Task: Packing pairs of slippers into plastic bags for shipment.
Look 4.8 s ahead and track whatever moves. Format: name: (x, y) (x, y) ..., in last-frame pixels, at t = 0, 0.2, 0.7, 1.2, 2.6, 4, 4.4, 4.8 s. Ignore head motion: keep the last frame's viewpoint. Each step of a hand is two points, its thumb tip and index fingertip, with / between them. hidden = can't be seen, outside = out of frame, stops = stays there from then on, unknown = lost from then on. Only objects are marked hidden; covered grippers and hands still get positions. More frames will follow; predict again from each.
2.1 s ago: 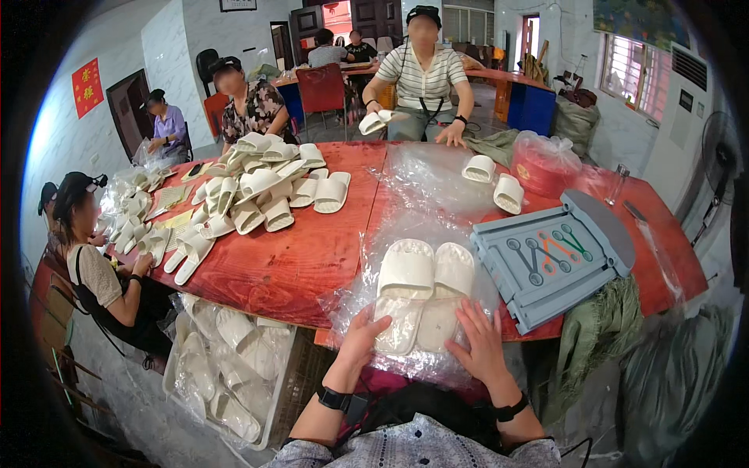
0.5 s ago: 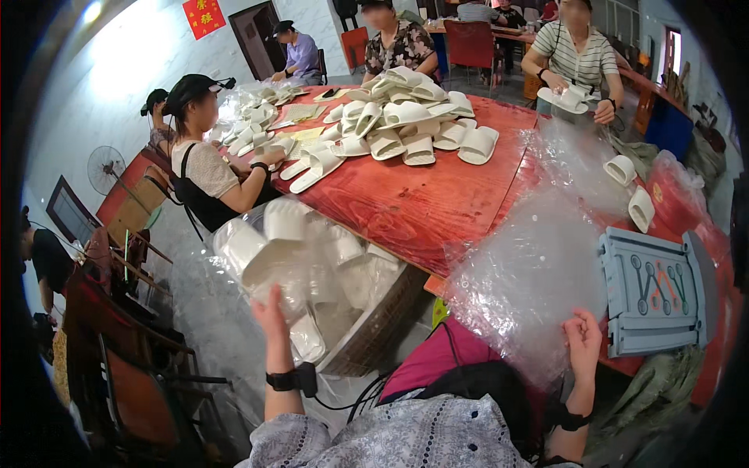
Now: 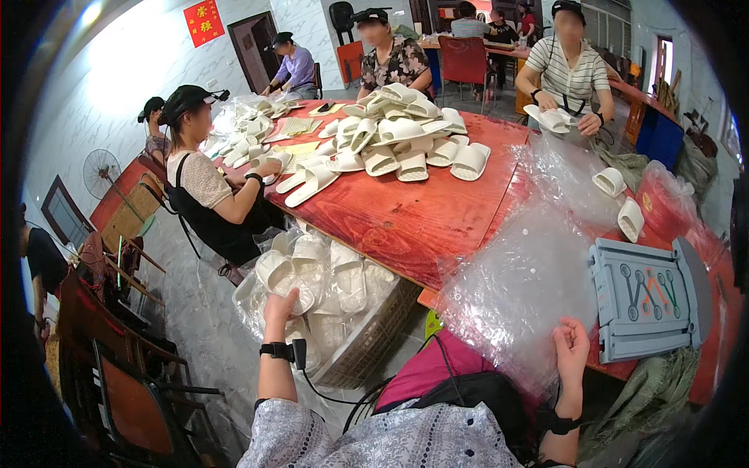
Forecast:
pair of white slippers: (307, 180) (307, 180) (307, 180) (307, 180) (359, 213) (396, 226) (441, 226) (546, 265)
left hand: (295, 291)/(280, 291) (289, 288)/(249, 273) (329, 302)/(300, 276) (332, 280)/(297, 244) (380, 201)/(353, 201) (396, 219)/(392, 222) (431, 218)/(423, 220) (540, 256)/(531, 260)
right hand: (557, 331)/(561, 321) (555, 331)/(559, 323) (558, 332)/(562, 325) (556, 330)/(559, 323) (555, 341)/(560, 332) (551, 336)/(555, 329) (547, 339)/(554, 328) (543, 322)/(559, 292)

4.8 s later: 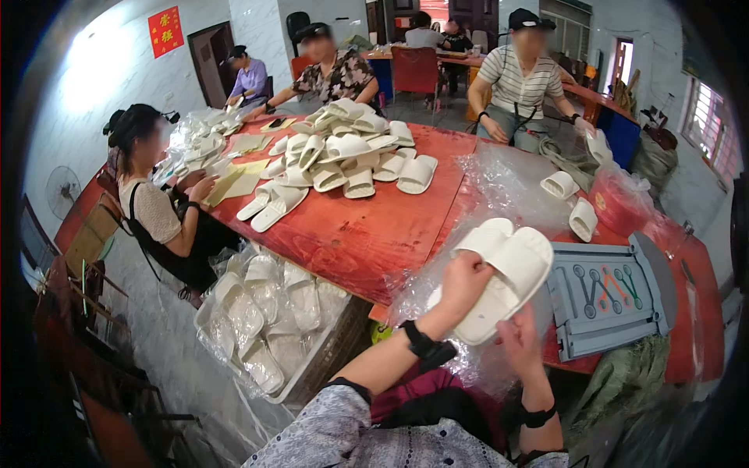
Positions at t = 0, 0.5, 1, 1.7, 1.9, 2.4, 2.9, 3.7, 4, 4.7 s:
pair of white slippers: (496, 274) (500, 282) (500, 283) (507, 287) (546, 310) (559, 329) (568, 331) (537, 335) (535, 335) (509, 352)
clear plastic bag: (451, 298) (451, 298) (451, 298) (451, 298) (451, 298) (485, 299) (493, 303) (455, 273) (451, 277) (478, 268)
left hand: (490, 265)/(481, 269) (483, 323)/(479, 296) (471, 326)/(463, 300) (442, 301)/(429, 278) (445, 291)/(429, 274) (453, 289)/(438, 281) (455, 294)/(445, 299) (415, 301)/(390, 272) (461, 336)/(461, 292) (447, 322)/(456, 307)
right hand: (497, 327)/(512, 298) (529, 314)/(535, 295) (517, 300)/(534, 286) (520, 281)/(520, 294) (541, 319)/(533, 328) (552, 338)/(537, 338) (558, 339)/(541, 343) (540, 342)/(536, 333) (541, 344)/(538, 337) (487, 363)/(494, 361)

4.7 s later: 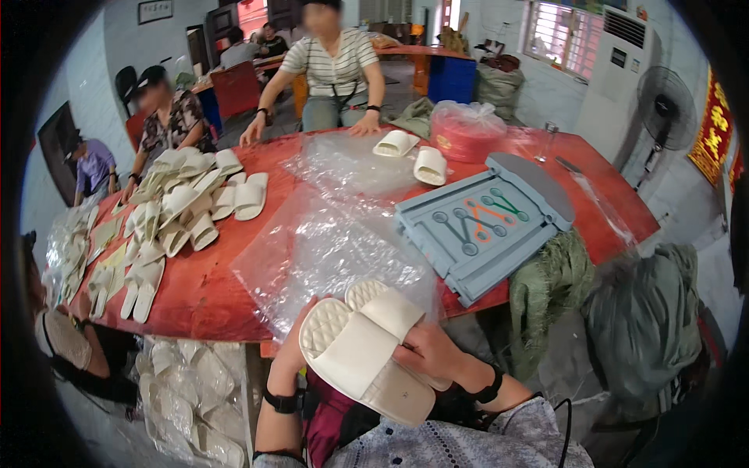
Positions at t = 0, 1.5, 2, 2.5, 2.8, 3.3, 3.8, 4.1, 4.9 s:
pair of white slippers: (372, 346) (343, 286) stops
clear plastic bag: (328, 267) (336, 312) (345, 312) (345, 304) (350, 301) (349, 298) (346, 294) (352, 291) (352, 291)
left hand: (335, 326)/(337, 307) (303, 374)/(299, 339) (297, 360)/(303, 335) (305, 353)/(307, 347) (300, 330)/(302, 340) (351, 335)/(344, 309) (355, 325)/(345, 298) (358, 325)/(347, 299) (327, 321)/(290, 305)
right hand: (388, 348)/(396, 342) (411, 375)/(399, 361) (437, 315)/(422, 308) (431, 315)/(428, 314) (426, 300)/(432, 310) (421, 301)/(432, 307) (363, 324)/(358, 288) (361, 328)/(355, 293) (404, 316)/(397, 287)

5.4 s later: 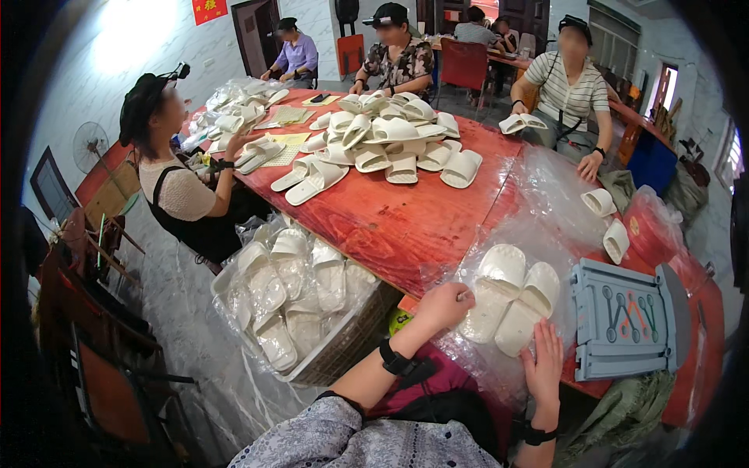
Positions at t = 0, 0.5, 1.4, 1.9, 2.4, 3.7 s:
left hand: (475, 308)/(465, 294) (466, 301)/(448, 275) (469, 296)/(458, 269) (472, 302)/(462, 280) (467, 303)/(455, 290) (478, 312)/(471, 291)

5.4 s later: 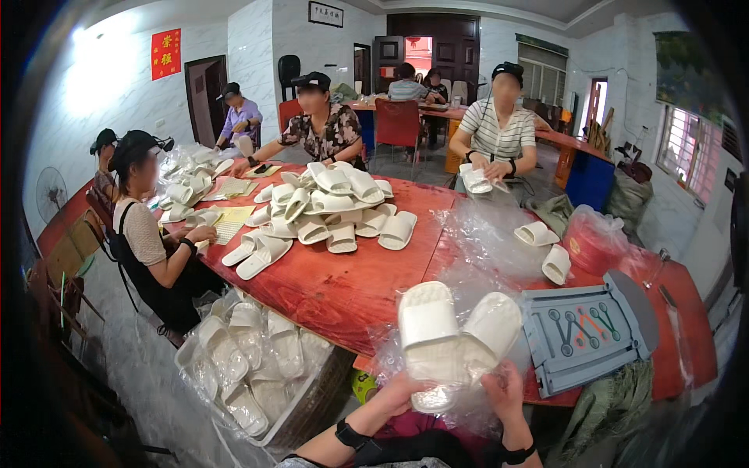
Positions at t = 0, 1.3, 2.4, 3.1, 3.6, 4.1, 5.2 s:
pair of white slippers: (454, 339) (228, 336) hidden (238, 333) (254, 332) stops
clear plastic bag: (453, 349) (229, 342) hidden (239, 337) (255, 334) stops
left hand: (433, 384)/(441, 364) (223, 352)/(189, 337) (340, 308)/(339, 268) (268, 366)/(252, 325) (300, 372)/(291, 332) (421, 392)/(429, 358) (418, 391)/(423, 360)
right hand: (485, 378)/(494, 362) (497, 380)/(500, 377) (488, 380)/(492, 379) (490, 381)/(494, 379) stops

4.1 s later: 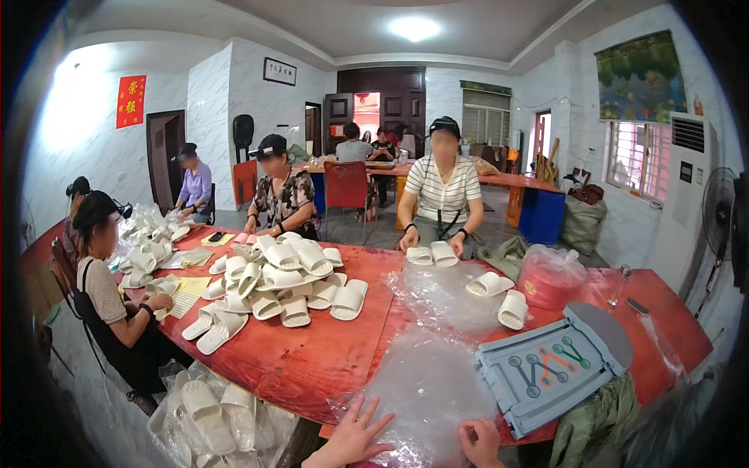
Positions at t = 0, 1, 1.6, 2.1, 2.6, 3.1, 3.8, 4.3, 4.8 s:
right hand: (464, 430)/(469, 425) (463, 430)/(466, 426) (457, 436)/(464, 428) (448, 441)/(458, 429) (453, 441)/(460, 430) outside outside outside outside

